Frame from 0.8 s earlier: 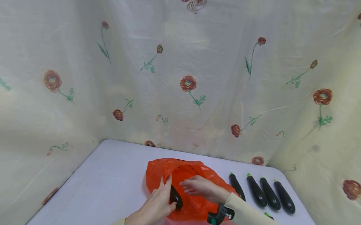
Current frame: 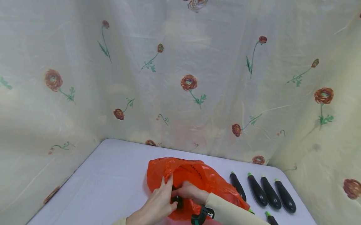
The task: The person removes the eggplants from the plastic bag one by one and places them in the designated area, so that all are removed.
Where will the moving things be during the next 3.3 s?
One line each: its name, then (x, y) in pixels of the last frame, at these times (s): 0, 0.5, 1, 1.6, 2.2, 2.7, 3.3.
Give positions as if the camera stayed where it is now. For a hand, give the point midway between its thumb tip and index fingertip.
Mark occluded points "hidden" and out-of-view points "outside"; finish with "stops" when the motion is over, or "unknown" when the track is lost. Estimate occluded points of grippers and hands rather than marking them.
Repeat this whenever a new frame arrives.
dark purple eggplant: (176, 199) (177, 196) (180, 191) (185, 191) (191, 193) (201, 196) (210, 200)
right hand: (175, 187) (178, 188) (183, 185) (191, 187) (197, 188) (208, 192) (217, 197)

